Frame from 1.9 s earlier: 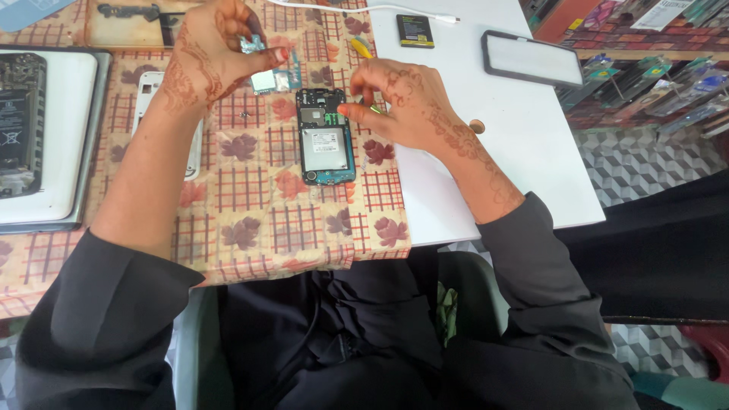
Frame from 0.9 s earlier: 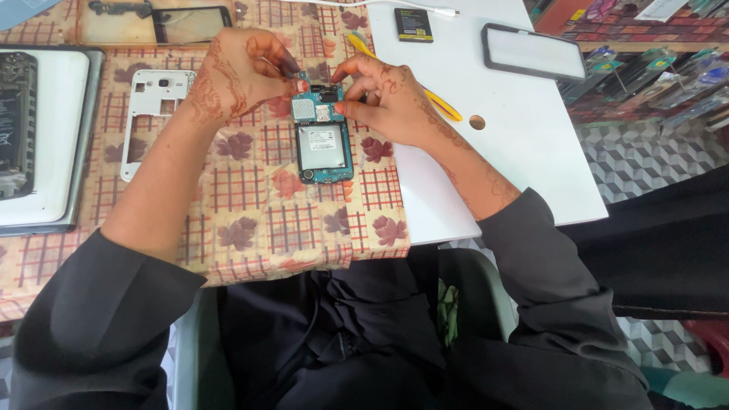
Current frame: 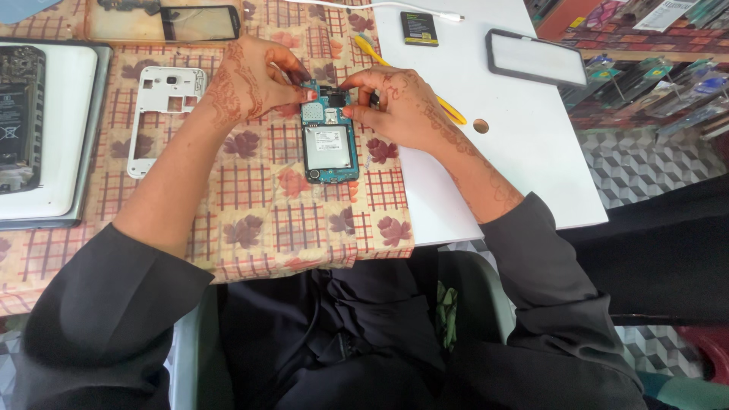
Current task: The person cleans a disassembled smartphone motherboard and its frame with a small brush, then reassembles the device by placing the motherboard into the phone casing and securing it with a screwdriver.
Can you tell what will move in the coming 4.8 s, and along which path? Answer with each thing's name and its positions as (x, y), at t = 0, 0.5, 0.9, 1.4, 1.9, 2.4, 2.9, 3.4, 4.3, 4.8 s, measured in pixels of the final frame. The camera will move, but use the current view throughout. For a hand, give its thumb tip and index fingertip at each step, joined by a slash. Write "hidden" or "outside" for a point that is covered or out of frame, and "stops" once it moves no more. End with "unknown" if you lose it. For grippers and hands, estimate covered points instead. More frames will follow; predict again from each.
black and green screwdriver: (396, 135) (396, 135) (396, 135) (396, 135) (396, 135) (396, 135) (396, 135) (404, 115) (363, 64) (336, 84)
left hand: (311, 98)/(299, 82) (313, 102)/(302, 87) (307, 90)/(296, 73) (268, 96)/(259, 75) (241, 115)/(243, 93) (260, 96)/(273, 81) (274, 87)/(276, 72) (266, 78)/(265, 67) (254, 87)/(276, 79) (252, 86)/(271, 76)
right hand: (347, 113)/(346, 94) (347, 116)/(343, 95) (362, 90)/(351, 83) (326, 125)/(333, 118) (328, 129)/(333, 118) (345, 110)/(361, 100) (370, 108)/(366, 81) (387, 135)/(383, 84) (370, 58)/(408, 41) (351, 82)/(379, 59)

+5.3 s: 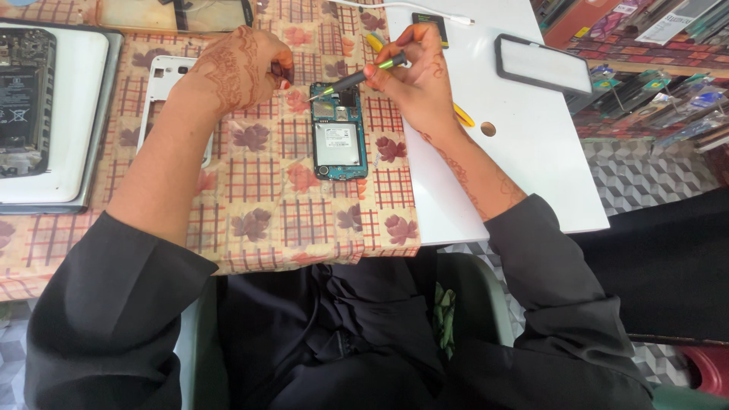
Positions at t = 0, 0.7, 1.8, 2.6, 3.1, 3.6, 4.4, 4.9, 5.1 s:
opened smartphone body: (338, 133) (338, 133) (338, 133) (338, 133) (338, 133) (339, 136) (348, 133) (357, 120) (361, 120)
white phone midframe: (161, 95) (161, 95) (195, 107) (325, 109) (337, 129) (339, 130) (349, 124) (358, 110) (362, 109)
black and green screwdriver: (360, 76) (389, 58) (364, 65) (366, 73) (350, 70) (352, 65) hidden hidden hidden
left hand: (269, 78)/(283, 69) (309, 92)/(310, 70) (238, 52)/(188, 13) (338, 52)/(324, 55) (348, 93)/(333, 71) (333, 131)/(328, 82) (347, 131)/(344, 58) (347, 63)/(346, 61) (349, 62)/(344, 63)
right hand: (370, 70)/(400, 43) (402, 41)/(436, 21) (373, 63)/(407, 45) (377, 66)/(383, 54) (366, 77)/(375, 46) (349, 106)/(343, 75) (363, 102)/(363, 45) (376, 71)/(367, 67) (376, 70)/(377, 70)

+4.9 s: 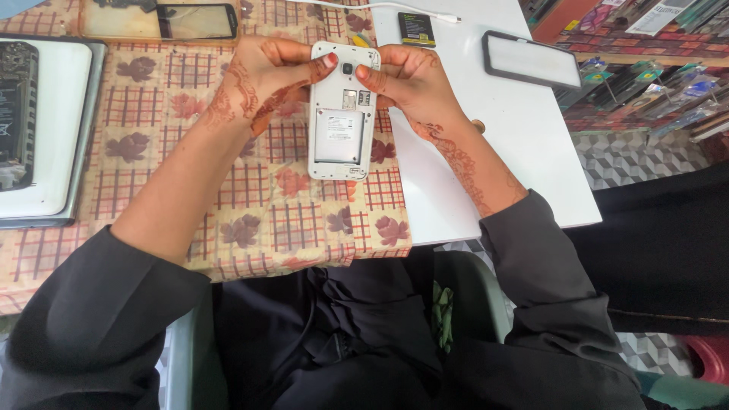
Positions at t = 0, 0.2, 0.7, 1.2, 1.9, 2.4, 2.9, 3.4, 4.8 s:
opened smartphone body: (341, 122) (344, 121) (343, 106) (324, 68) (338, 58) (335, 52) (333, 61) (309, 105) (323, 137)
white phone midframe: (343, 112) (346, 110) (347, 94) (324, 57) (339, 47) (337, 41) (333, 50) (309, 96) (323, 133)
black and green screwdriver: hidden hidden hidden hidden hidden hidden hidden (357, 69) (335, 80)
left hand: (332, 65)/(332, 62) (333, 63)/(330, 65) (336, 82)/(336, 77) (314, 46)/(313, 37) (327, 110)/(331, 85) (330, 101)/(327, 79) (328, 104)/(329, 85) (301, 72)/(292, 29) (254, 63)/(255, 54)
right hand: (362, 72)/(353, 67) (362, 71)/(363, 70) (370, 55)/(368, 57) (352, 86)/(348, 74) (357, 76)/(358, 65) (342, 99)/(342, 67) (345, 110)/(339, 78) (366, 77)/(367, 52) (347, 73)/(353, 65)

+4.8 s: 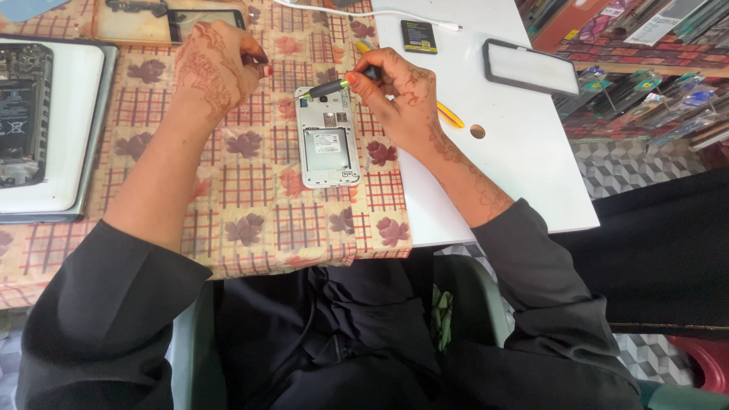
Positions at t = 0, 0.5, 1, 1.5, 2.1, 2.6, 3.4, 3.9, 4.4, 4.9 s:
black and green screwdriver: (339, 84) (340, 85) (364, 77) (376, 77) stops
left hand: (261, 68)/(261, 59) (260, 70)/(262, 60) (269, 73)/(264, 62) (270, 76)/(264, 64) (297, 88)/(307, 76) (298, 95)/(312, 88) (295, 95)/(308, 90) (296, 96)/(309, 89) (300, 102)/(316, 94) (302, 103)/(318, 98)
right hand: (351, 78)/(357, 70) (354, 76)/(360, 69) (385, 52)/(392, 60) (398, 44)/(407, 57) (393, 48)/(402, 58) (393, 51)/(400, 57) (392, 53)/(398, 58) (391, 52)/(399, 59) (390, 53)/(398, 58) (385, 53)/(394, 55)

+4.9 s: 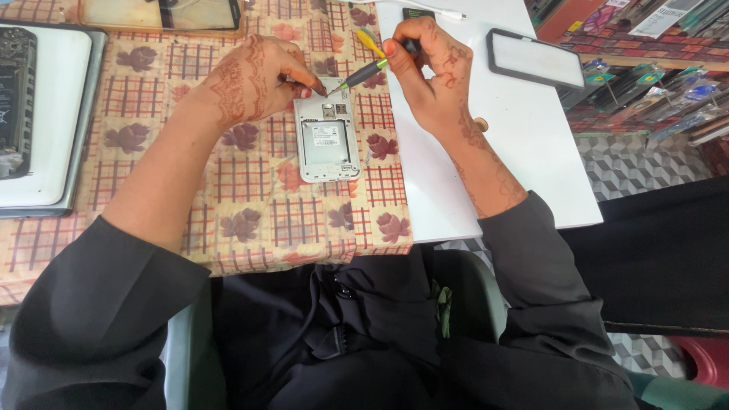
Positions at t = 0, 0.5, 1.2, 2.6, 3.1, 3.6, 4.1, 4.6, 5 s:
black and green screwdriver: (371, 68) (358, 65) (356, 59) (358, 62) (358, 62) (352, 61) (349, 66) (347, 59) (346, 58)
left hand: (301, 94)/(317, 89) (298, 87)/(313, 85) (294, 81)/(309, 76) (292, 81)/(306, 77) (292, 81)/(307, 78) (300, 98)/(305, 74) (311, 104)/(320, 84) stops
right hand: (387, 42)/(396, 45) (362, 61)/(393, 28) (353, 77)/(387, 32) (353, 80)/(388, 42) (353, 81)/(386, 42) (349, 75)/(376, 35) (330, 77)/(370, 34) (342, 75)/(367, 33) (340, 73)/(368, 31)

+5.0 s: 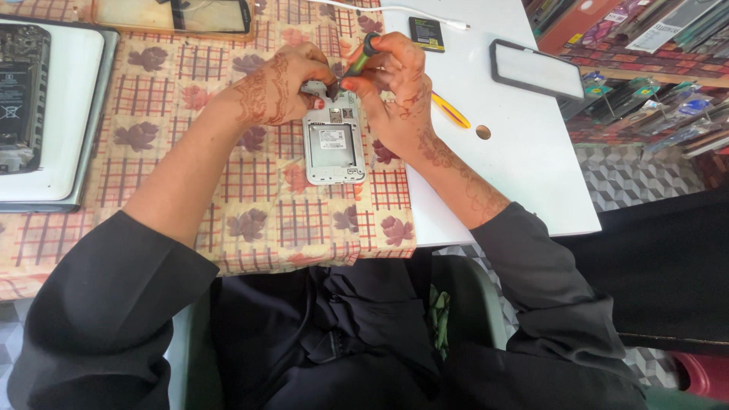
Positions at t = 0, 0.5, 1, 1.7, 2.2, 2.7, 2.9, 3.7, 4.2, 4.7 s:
black and green screwdriver: (357, 66) (349, 73) (346, 65) (349, 58) (348, 61) (324, 55) (330, 56) (332, 49) (355, 47) (318, 62)
left hand: (318, 109)/(330, 86) (319, 110)/(329, 86) (316, 107)/(324, 77) (316, 109)/(320, 82) (317, 110)/(316, 81) (314, 109)/(307, 76) (280, 80)/(281, 68) (271, 86)/(281, 75) (263, 86)/(273, 75) (266, 103)/(271, 80)
right hand: (349, 80)/(379, 40) (334, 97)/(369, 52) (347, 81)/(369, 44) (344, 78)/(376, 41) (343, 64)/(372, 43) (334, 59)/(327, 9) (330, 61)/(333, 12) (325, 64)/(342, 9) (334, 52)/outside (311, 67)/(341, 39)

